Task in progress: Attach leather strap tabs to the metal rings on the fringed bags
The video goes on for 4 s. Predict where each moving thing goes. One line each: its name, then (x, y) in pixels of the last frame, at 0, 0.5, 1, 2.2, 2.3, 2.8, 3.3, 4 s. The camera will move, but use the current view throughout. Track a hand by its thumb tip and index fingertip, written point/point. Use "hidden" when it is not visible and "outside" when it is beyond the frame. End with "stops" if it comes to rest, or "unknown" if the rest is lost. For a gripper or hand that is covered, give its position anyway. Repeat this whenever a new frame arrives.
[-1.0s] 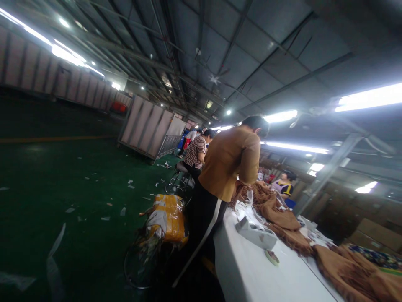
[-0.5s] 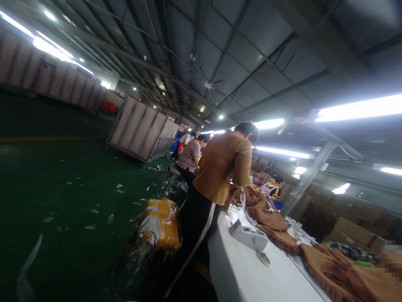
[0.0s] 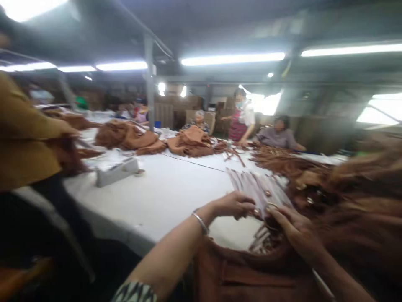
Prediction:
brown fringed suede bag: (251, 275) (256, 258) (252, 248) (247, 278) (247, 277) (251, 271) (248, 272) (248, 274)
plastic-wrapped leather strap: hidden (239, 200) (235, 205) (211, 206) (210, 206) (215, 204) (208, 201) (208, 200)
left hand: (258, 206)/(255, 215) (256, 205)/(255, 210) (255, 205)/(250, 211) (256, 210)/(250, 219) (254, 206)/(251, 216) (251, 216)/(247, 220) (241, 220)/(237, 222) (246, 222)/(237, 224)
right hand: (273, 211)/(269, 215) (264, 211)/(264, 221) (258, 212)/(257, 219) (251, 221)/(256, 223) (251, 222)/(256, 224) stops

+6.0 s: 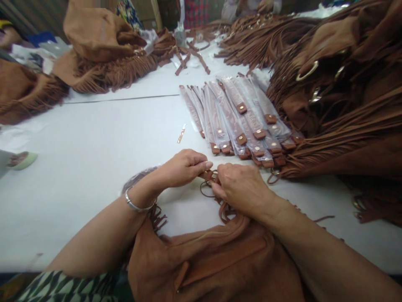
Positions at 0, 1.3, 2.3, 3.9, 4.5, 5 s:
brown fringed suede bag: (210, 262) (216, 259) (214, 289) hidden hidden hidden
plastic-wrapped leather strap: (137, 178) (149, 181) (139, 163) (97, 78) stops
brown fringed suede bag: hidden hidden hidden hidden (383, 240) (225, 238)
left hand: (215, 165)/(202, 174) (211, 186)/(222, 178) (216, 166)/(207, 166) unknown
right hand: (215, 180)/(223, 180) (222, 198)/(217, 192) (238, 170)/(235, 175) (352, 102)/(382, 59) unknown

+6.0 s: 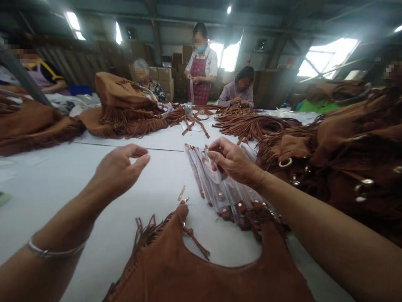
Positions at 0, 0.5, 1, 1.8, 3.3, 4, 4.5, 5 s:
brown fringed suede bag: (210, 281) (210, 281) outside outside outside outside outside outside
plastic-wrapped leather strap: (215, 172) (216, 185) (325, 301) (318, 295) (282, 276) (288, 284) (287, 276) (298, 292)
right hand: (207, 155)/(208, 154) (186, 213)/(173, 159) (211, 264)/(221, 265) (229, 220)/(223, 223) (220, 239)/(222, 245) (221, 247)/(225, 258) (226, 269)/(230, 270) (228, 233)/(222, 254)

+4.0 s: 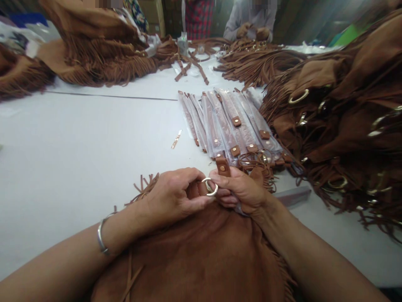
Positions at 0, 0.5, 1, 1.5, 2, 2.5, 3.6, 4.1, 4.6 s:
brown fringed suede bag: (192, 256) (202, 256) (193, 248) (189, 250) (190, 251) (189, 252) (187, 256) (192, 226) (196, 202)
plastic-wrapped leather strap: (273, 200) (273, 195) (281, 206) (294, 221) (292, 224) (292, 220) (287, 222) hidden hidden
left hand: (206, 196)/(204, 185) (214, 213)/(204, 198) (205, 191)/(207, 175) (204, 188)/(202, 173) (204, 193)/(204, 179) (204, 196)/(205, 178) (206, 198)/(205, 185) unknown
right hand: (211, 176)/(216, 186) (214, 191)/(218, 194) (220, 166)/(213, 183) (216, 185)/(221, 186) (217, 177)/(211, 166) (216, 175)/(211, 163) (222, 181)/(209, 173) (240, 152)/(230, 160) (220, 202)/(230, 203)

